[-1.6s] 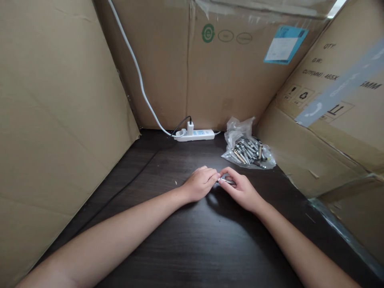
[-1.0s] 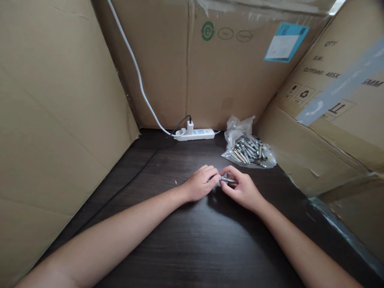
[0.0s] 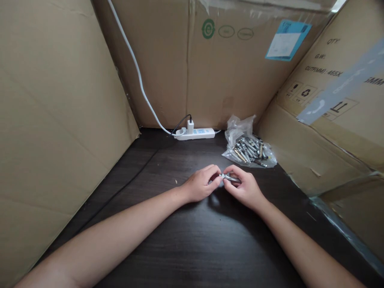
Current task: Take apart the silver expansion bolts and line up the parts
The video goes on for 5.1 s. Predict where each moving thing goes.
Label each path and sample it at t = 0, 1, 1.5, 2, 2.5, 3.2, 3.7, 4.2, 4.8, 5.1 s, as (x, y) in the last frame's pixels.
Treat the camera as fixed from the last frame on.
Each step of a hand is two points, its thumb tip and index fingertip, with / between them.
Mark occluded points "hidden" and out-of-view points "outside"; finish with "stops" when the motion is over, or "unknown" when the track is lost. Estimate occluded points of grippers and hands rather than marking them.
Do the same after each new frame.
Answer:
left hand: (222, 178)/(220, 181) (219, 181)/(223, 176) (215, 176)/(220, 173) (218, 175)/(221, 179) (216, 178)/(225, 176) (219, 180)/(219, 181) (219, 184)/(221, 183) (219, 181)/(222, 174) (220, 177)/(216, 182) (220, 176)/(212, 185)

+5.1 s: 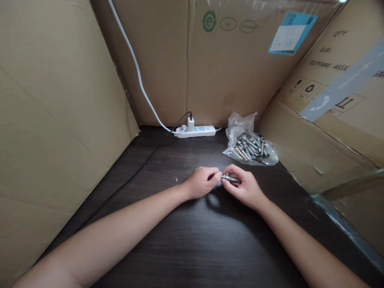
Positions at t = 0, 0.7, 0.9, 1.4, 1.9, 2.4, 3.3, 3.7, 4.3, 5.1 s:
silver expansion bolt: (230, 179) (230, 179) (230, 179) (227, 178) (228, 176) (228, 178) (224, 175) (223, 177) (230, 174) (228, 177)
silver hex nut: (220, 176) (219, 176) (214, 174) (204, 170) hidden hidden hidden hidden hidden hidden
silver washer: hidden hidden hidden (222, 176) (224, 174) (221, 176) (220, 175) (219, 176) (207, 172) (209, 172)
left hand: (221, 173)/(213, 183) (221, 178)/(216, 182) (220, 174)/(211, 184) (208, 170)/(201, 172) (215, 181)/(218, 173) (219, 180)/(221, 176) (222, 180)/(221, 176) (221, 181)/(221, 177) (212, 174)/(210, 171) (218, 180)/(219, 174)
right hand: (222, 181)/(224, 179) (223, 180)/(224, 179) (222, 181)/(224, 180) (221, 181)/(223, 180) (221, 179)/(222, 178) (222, 178)/(217, 176) (224, 176)/(219, 180) (224, 177)/(218, 181) (226, 173)/(224, 176) (220, 176)/(216, 174)

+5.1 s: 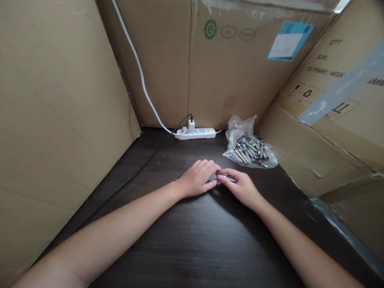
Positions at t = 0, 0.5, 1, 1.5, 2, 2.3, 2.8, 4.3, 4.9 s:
silver expansion bolt: (227, 178) (228, 176) (223, 172) (223, 176) (226, 181) (225, 181) (219, 174) (203, 142) (203, 142)
silver washer: (209, 174) (210, 174) (210, 173) (205, 160) (199, 147) (196, 141) stops
silver bolt sleeve: hidden hidden hidden (217, 180) (220, 183) (198, 180) (206, 177) (191, 144) (191, 144)
left hand: (218, 182)/(219, 176) (212, 176)/(213, 173) (210, 175)/(212, 173) (221, 183)/(221, 177) (217, 187)/(211, 185) (198, 183)/(194, 182) (200, 176)/(200, 176) (193, 157)/(197, 155) (193, 156)/(197, 155)
right hand: (219, 178)/(215, 176) (226, 176)/(223, 178) (225, 175)/(221, 174) (222, 177)/(220, 180) (225, 178)/(224, 182) (225, 182)/(225, 183) (220, 176)/(215, 175) (265, 154)/(263, 149) (263, 153)/(264, 150)

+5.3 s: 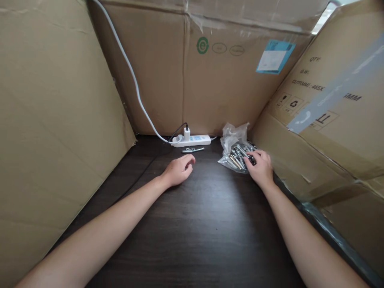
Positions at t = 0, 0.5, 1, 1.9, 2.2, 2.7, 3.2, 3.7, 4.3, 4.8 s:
silver expansion bolt: hidden hidden hidden hidden (247, 159) (204, 168) (202, 169) stops
left hand: (190, 166)/(194, 166) (190, 167)/(195, 166) (191, 167)/(195, 167) (192, 169)/(196, 169) (192, 169)/(197, 169) (197, 170)/(200, 166) (199, 173)/(199, 171) (198, 169)/(195, 174) (198, 169)/(198, 172) (198, 171)/(196, 176)
right hand: (246, 158)/(246, 154) (259, 164)/(255, 164) (239, 163)/(242, 160) (239, 162)/(240, 159) (242, 159)/(243, 155) (202, 172)/(200, 166) (202, 172)/(199, 172) stops

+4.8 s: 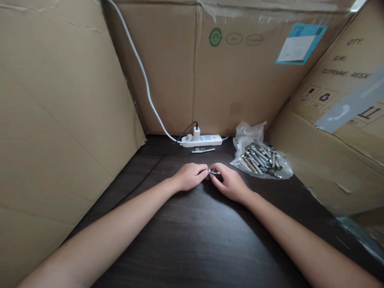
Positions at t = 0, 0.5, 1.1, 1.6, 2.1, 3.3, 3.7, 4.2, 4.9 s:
left hand: (208, 172)/(206, 177) (209, 175)/(209, 175) (208, 175)/(211, 171) (209, 176)/(210, 173) (206, 174)/(209, 171) (208, 175)/(212, 172) (208, 176)/(207, 177) (209, 176)/(212, 172) (207, 175)/(210, 169)

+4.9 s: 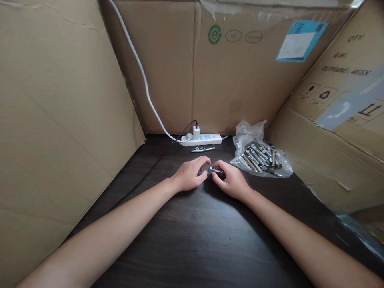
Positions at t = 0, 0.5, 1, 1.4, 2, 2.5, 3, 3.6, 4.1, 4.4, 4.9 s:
silver hex nut: (211, 169) (210, 170) (209, 170) (209, 170) (209, 170) (208, 171) (209, 171) (203, 173) (203, 171) hidden hidden
left hand: (207, 174)/(210, 168) (207, 176)/(207, 176) (208, 174)/(211, 170) (207, 176)/(207, 176) (208, 175)/(210, 172) (209, 177)/(210, 173) (210, 176)/(206, 178) (206, 176)/(200, 177) (204, 176)/(201, 173) (209, 176)/(211, 171) (210, 176)/(213, 171)

